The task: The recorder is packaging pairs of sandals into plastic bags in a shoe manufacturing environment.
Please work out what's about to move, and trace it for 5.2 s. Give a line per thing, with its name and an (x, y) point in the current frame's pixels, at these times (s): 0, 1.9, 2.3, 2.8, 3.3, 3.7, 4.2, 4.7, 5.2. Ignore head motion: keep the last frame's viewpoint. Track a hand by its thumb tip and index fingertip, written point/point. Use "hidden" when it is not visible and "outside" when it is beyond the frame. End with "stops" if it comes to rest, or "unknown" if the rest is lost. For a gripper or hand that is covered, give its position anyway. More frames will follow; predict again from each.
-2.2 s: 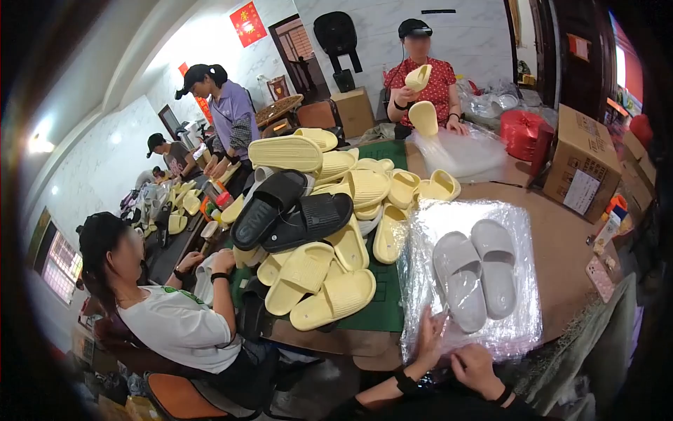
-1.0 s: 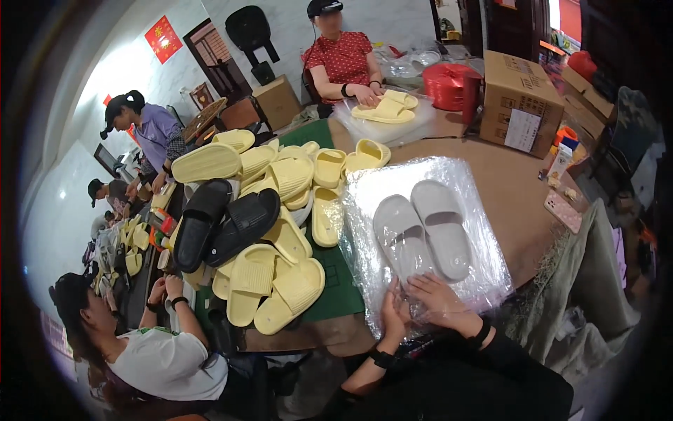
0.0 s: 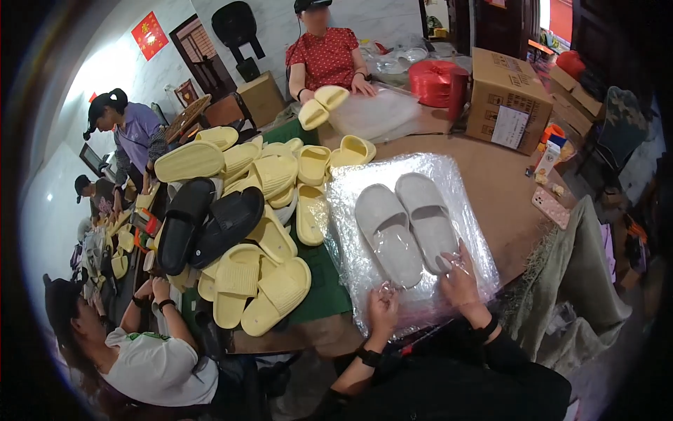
pair of grey sandals: (408, 228) (442, 227) (496, 172) (489, 180) (491, 176) (490, 184) stops
clear plastic bag: (412, 242) (451, 242) (504, 187) (497, 193) (498, 188) (497, 195) stops
pair of black sandals: (208, 224) (208, 224) (208, 224) (208, 224) (208, 224) (208, 224) (208, 224) (207, 222) (240, 207)
left hand: (397, 293)/(386, 283) (412, 304)/(414, 283) (413, 302)/(414, 281) (415, 302)/(416, 281) (417, 301)/(417, 280) (422, 299)/(422, 278) (318, 261)/(306, 243) (230, 207)/(197, 209) (271, 206)/(232, 201)
right hand: (446, 280)/(439, 260) (446, 282)/(448, 262) (488, 216)/(489, 199) (498, 188)/(488, 186) (508, 195)/(497, 193) (471, 269)/(475, 251) (405, 293)/(403, 277) stops

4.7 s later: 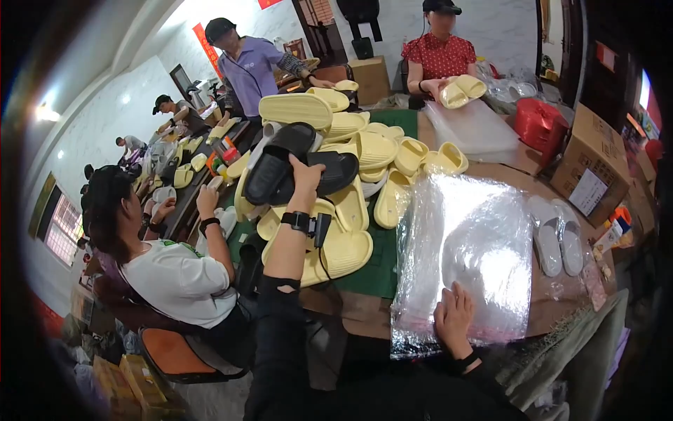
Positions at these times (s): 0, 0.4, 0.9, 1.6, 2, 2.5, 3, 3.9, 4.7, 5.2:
pair of black sandals: (298, 168) (346, 165) (477, 242) (477, 257) (482, 258) (480, 264) (478, 263) (500, 297) (476, 335) (494, 305)
left hand: (327, 164)/(292, 154) (376, 175)/(341, 157) (483, 235)/(465, 221) (453, 325)/(463, 309) (447, 326)/(467, 308) (444, 324)/(444, 287) (440, 321)/(435, 299) (440, 311)/(449, 291) (437, 283)/(438, 259) (447, 276)/(449, 257)
right hand: (445, 305)/(450, 291) (446, 308)/(450, 294) (443, 307)/(449, 296) (458, 311)/(474, 295) (486, 310)/(496, 288) (493, 309)/(482, 326) (471, 275)/(474, 259) (507, 306)/(508, 286) (494, 352)/(489, 334) (491, 329)/(501, 323)

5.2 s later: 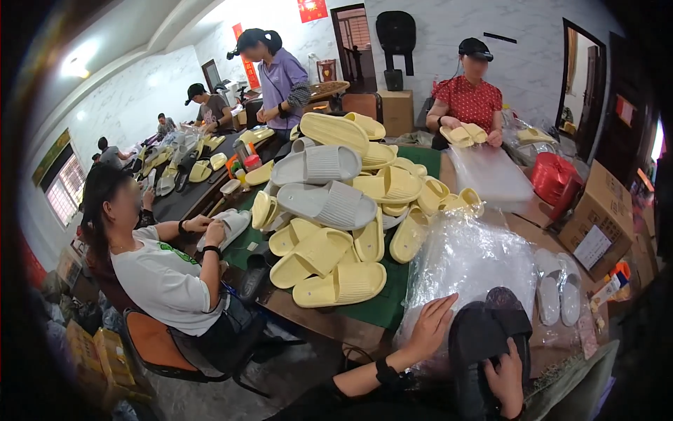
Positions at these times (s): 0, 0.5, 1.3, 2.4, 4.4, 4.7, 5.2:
pair of black sandals: (490, 345) (494, 323) (477, 296) (471, 298) (476, 289) stops
clear plastic bag: (466, 289) (481, 295) (482, 302) (486, 299) (475, 298) stops
left hand: (451, 313)/(455, 295) (468, 354)/(487, 340) (433, 334)/(428, 309) (429, 337)/(423, 311) (436, 338)/(430, 314) stops
right hand: (486, 367)/(495, 362) (478, 349)/(495, 338) (451, 307)/(465, 295) (468, 351)/(483, 329) (481, 348)/(492, 331) (451, 351)/(457, 354) (446, 356)/(461, 330)

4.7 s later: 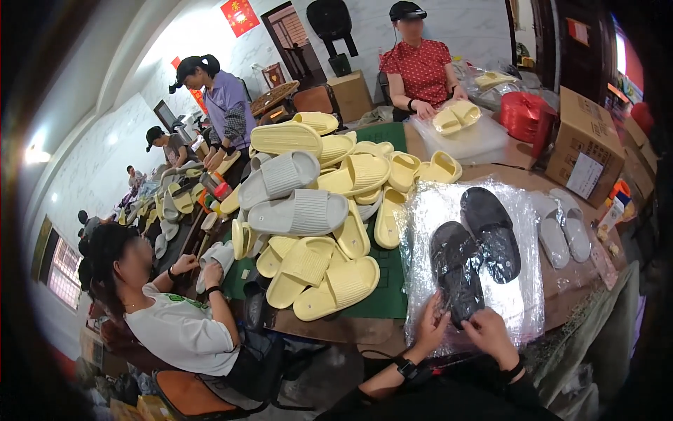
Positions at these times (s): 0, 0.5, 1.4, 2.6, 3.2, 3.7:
pair of black sandals: (474, 256) (475, 255) (475, 250) (473, 241) stops
left hand: (448, 315)/(437, 294) (447, 314)/(437, 293) (446, 314)/(436, 292) (447, 315)/(449, 299) stops
right hand: (467, 323)/(474, 324) (463, 330)/(471, 300) (459, 327)/(464, 325) (452, 325)/(453, 307) (451, 337)/(448, 317) (437, 338)/(445, 297)

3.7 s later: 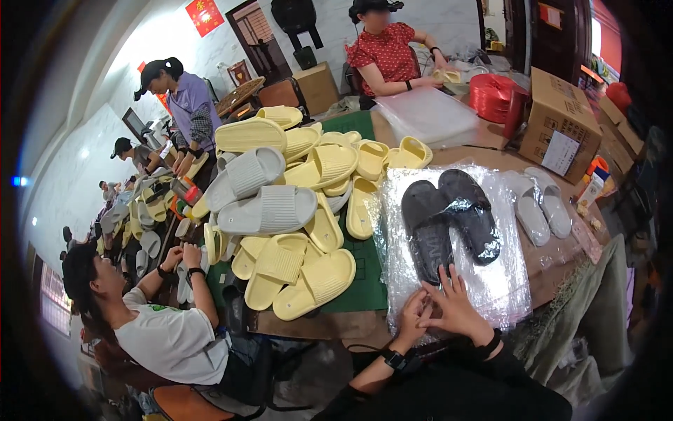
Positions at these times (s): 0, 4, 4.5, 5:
left hand: (431, 304)/(425, 286) (434, 301)/(434, 289) stops

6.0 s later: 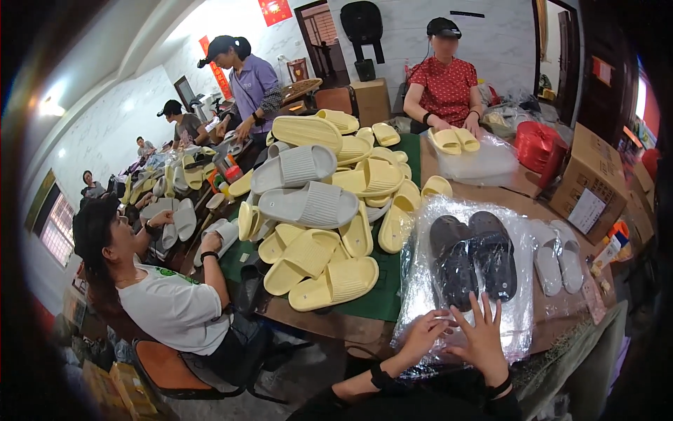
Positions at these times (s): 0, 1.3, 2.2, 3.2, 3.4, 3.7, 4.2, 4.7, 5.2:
pair of black sandals: (473, 259) (554, 225) (557, 244) stops
clear plastic bag: (469, 278) (558, 241) (557, 260) stops
second pair of grey sandals: hidden (358, 215) (358, 215) (358, 215) (344, 226) (349, 228) (380, 216) (452, 223) (471, 270)
left hand: (446, 323)/(450, 314) (446, 340)/(451, 321) (446, 341)/(450, 323) (364, 255)/(339, 241) (358, 248)/(335, 236) (359, 250)/(349, 236) (377, 260)/(365, 232) (440, 282)/(429, 251) (471, 322)/(468, 304)
right hand: (448, 351)/(456, 308) (573, 254)/(574, 239) (463, 325)/(469, 303) (451, 326)/(456, 307) (451, 327)/(456, 308) unknown

